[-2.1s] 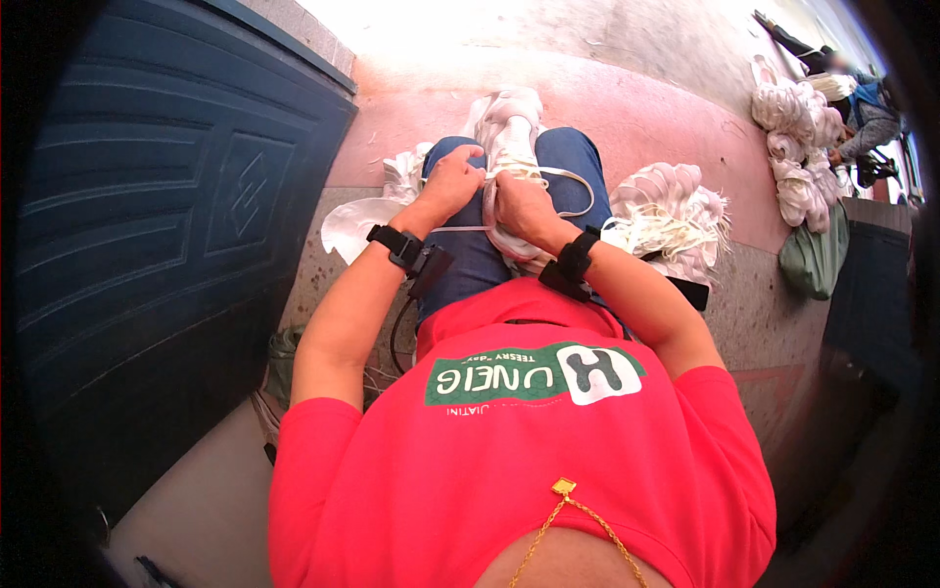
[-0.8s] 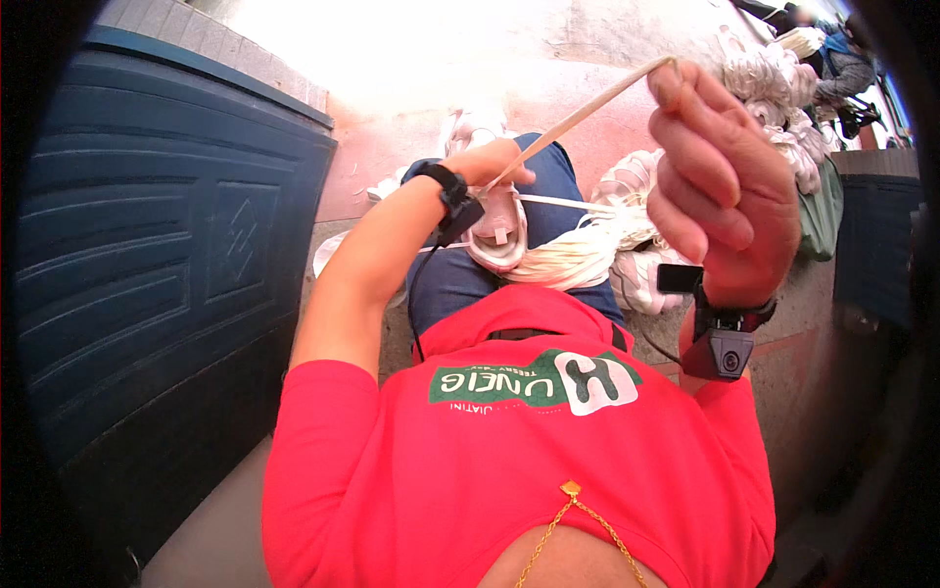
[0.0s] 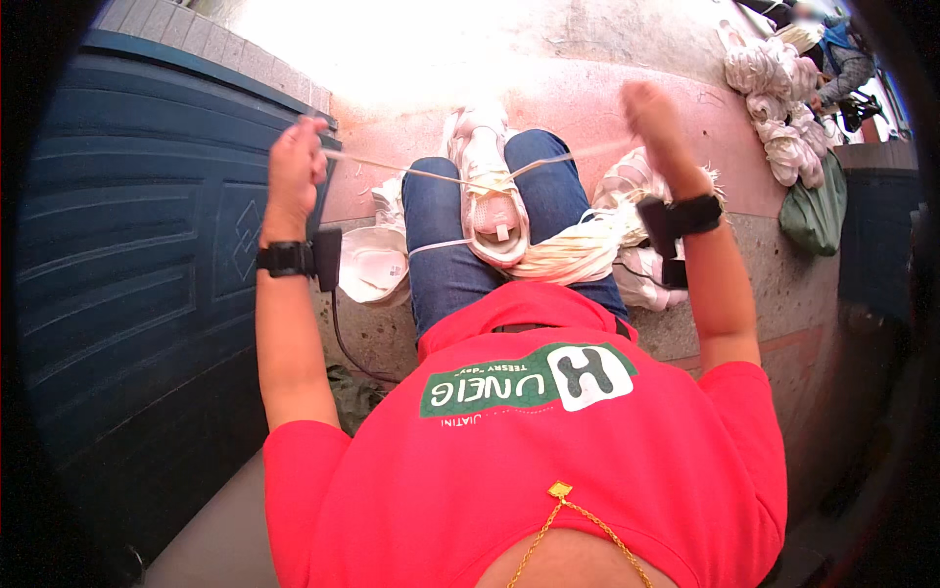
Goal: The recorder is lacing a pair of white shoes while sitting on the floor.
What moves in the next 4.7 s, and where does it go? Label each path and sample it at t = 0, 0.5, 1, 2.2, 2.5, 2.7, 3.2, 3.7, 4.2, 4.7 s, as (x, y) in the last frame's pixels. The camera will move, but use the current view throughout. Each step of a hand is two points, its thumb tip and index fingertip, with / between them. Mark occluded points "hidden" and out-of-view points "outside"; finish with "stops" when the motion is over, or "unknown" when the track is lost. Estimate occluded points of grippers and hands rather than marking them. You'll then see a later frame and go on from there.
white shoe upper: (370, 265) (370, 265) (370, 265) (370, 265) (370, 265) (370, 265) (368, 257) (280, 186) (391, 170) (498, 200)
flat white shoelace: (492, 181) (493, 183) (487, 187) (483, 186) (471, 173) (461, 193) (461, 193) (461, 193) (461, 193) hidden
left hand: (309, 120)/(324, 125) (455, 208)/(458, 218) (458, 208)/(457, 215) (486, 217)/(482, 215) (468, 137)/(466, 137) (364, 191)/(344, 177) (346, 269)/(339, 263) (305, 164)/(279, 128) (395, 208)/(395, 202) (492, 273)/(494, 239)
right hand: (624, 91)/(620, 101) (538, 197)/(538, 201) (526, 205)/(527, 202) (520, 212)/(519, 209) (495, 121)/(501, 113) (564, 120)/(573, 104) (584, 138)/(583, 119) (353, 225)/(350, 202) (389, 188)/(385, 179) (553, 184)/(522, 171)

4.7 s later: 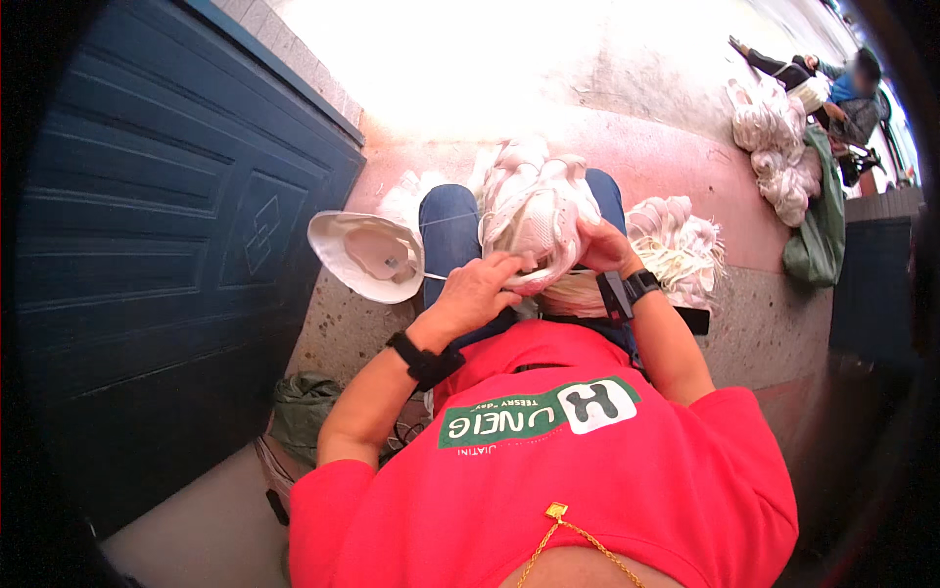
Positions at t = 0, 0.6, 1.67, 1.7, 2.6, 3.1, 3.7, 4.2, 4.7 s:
white shoe upper: (367, 256) (367, 256) (367, 256) (367, 256) (393, 170) (402, 206) stops
flat white shoelace: hidden hidden hidden hidden hidden hidden (615, 252) (612, 230) (561, 243)
left hand: (521, 297)/(527, 265) (516, 305)/(518, 291) (481, 286)/(483, 261) (463, 276)/(462, 249) (335, 165)/(329, 166) (503, 261)/(506, 254) (538, 272)/(531, 264) (609, 252)/(607, 246) (506, 246)/(496, 253)
right hand: (584, 221)/(554, 207) (550, 248)/(519, 254) (542, 240)/(533, 217) (542, 238)/(532, 216) (551, 162)/(551, 160) (533, 168)/(530, 169) (615, 235)/(608, 229) (623, 227)/(622, 219) (651, 245)/(639, 238)

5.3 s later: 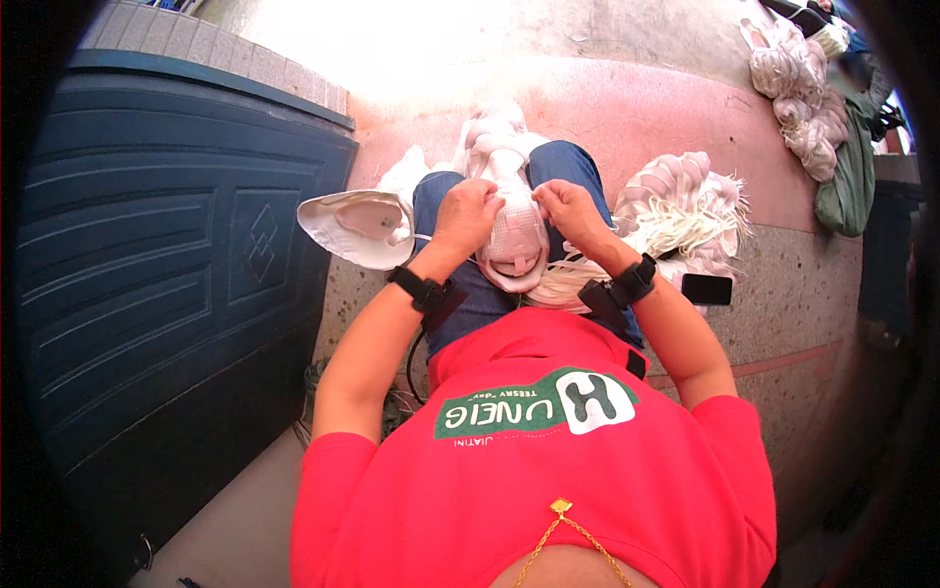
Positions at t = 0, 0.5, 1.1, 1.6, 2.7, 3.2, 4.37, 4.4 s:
flat white shoelace: (514, 203) (515, 191) (512, 187) (510, 185) (505, 178) (492, 179) (526, 185) (525, 185)
left hand: (499, 197)/(492, 189) (509, 193)/(498, 191) (507, 190)/(499, 193) (507, 189)/(495, 190) (497, 193)/(493, 188) (349, 153)/(348, 153) (511, 193)/(511, 197) (519, 193)/(518, 198)
right hand: (535, 193)/(534, 203) (529, 187)/(529, 188) (527, 183)/(530, 188) (520, 185)/(527, 188) (519, 185)/(516, 176) (565, 208)/(566, 187) (558, 203)/(552, 199) (550, 209)/(546, 206)

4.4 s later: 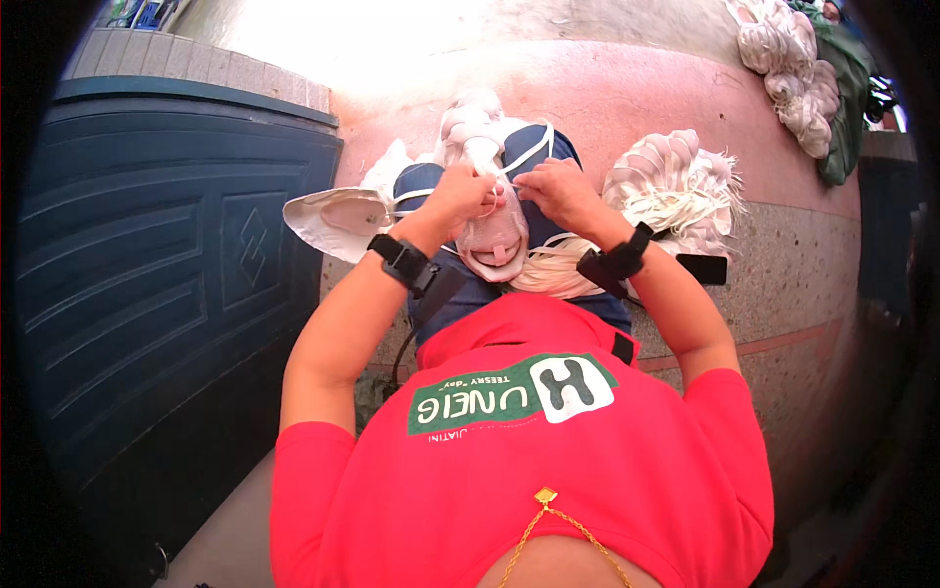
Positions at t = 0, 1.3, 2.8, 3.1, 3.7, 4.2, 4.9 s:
flat white shoelace: (502, 172) (503, 162) (515, 180) (559, 192) (468, 180) (475, 167) (487, 184)
left hand: (497, 181)/(496, 186) (496, 180)/(486, 183) (487, 153)/(487, 151) (485, 154)/(480, 152) (457, 189)/(457, 193) (462, 175)/(457, 178) (474, 191)/(460, 185)
right hand: (530, 196)/(525, 193) (509, 185)/(509, 179) (589, 141)/(590, 132) (520, 233)/(540, 241) (484, 179)/(483, 166) (477, 168)/(487, 168) (500, 175)/(501, 194)

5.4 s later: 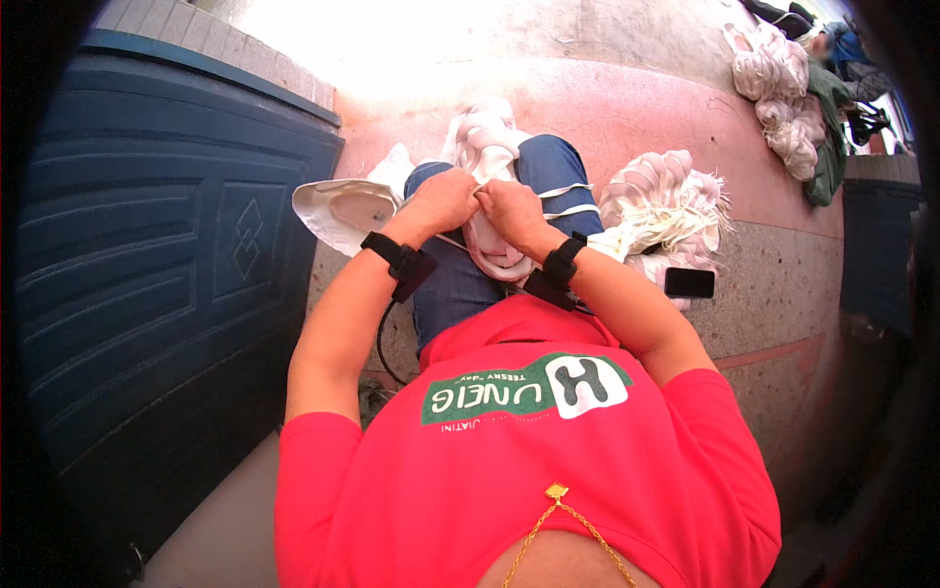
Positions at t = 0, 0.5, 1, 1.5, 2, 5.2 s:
flat white shoelace: (485, 182) (515, 189) (542, 184) (498, 181) (528, 198) (635, 175)
left hand: (470, 194)/(466, 190) (509, 222)/(512, 206) (547, 192)/(548, 189) (502, 188)/(510, 201) (479, 175)/(475, 168) (484, 167)/(483, 151)
right hand: (482, 195)/(491, 200) (534, 234)/(543, 239) (566, 179)/(557, 190) (505, 177)/(482, 178) (584, 158)/(557, 163) unknown

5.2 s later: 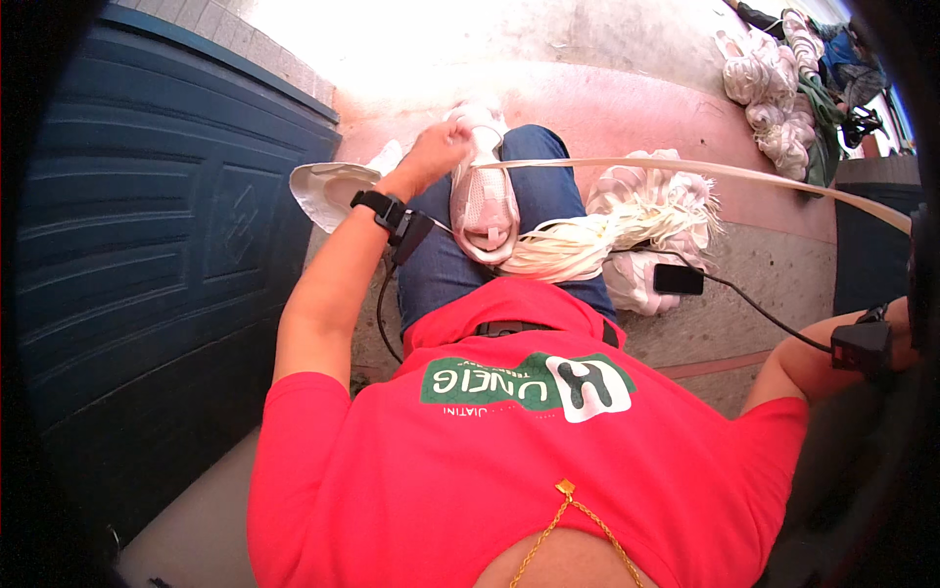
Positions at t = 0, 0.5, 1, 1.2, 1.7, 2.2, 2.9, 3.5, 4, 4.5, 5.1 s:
flat white shoelace: (617, 162) (498, 155) (483, 168) (486, 165) (479, 166) (480, 166) (484, 167) (497, 166) (498, 149) (602, 151) (496, 174)
left hand: (471, 153)/(471, 139) (235, 41)/(228, 57) (387, 157)/(389, 169) (461, 178)/(463, 183) (447, 178)/(442, 180) (456, 173)/(448, 179) (462, 188)/(455, 186) (487, 171)/(481, 166) (495, 149)/(489, 148) (499, 168)/(491, 156) (467, 161)/(461, 156)

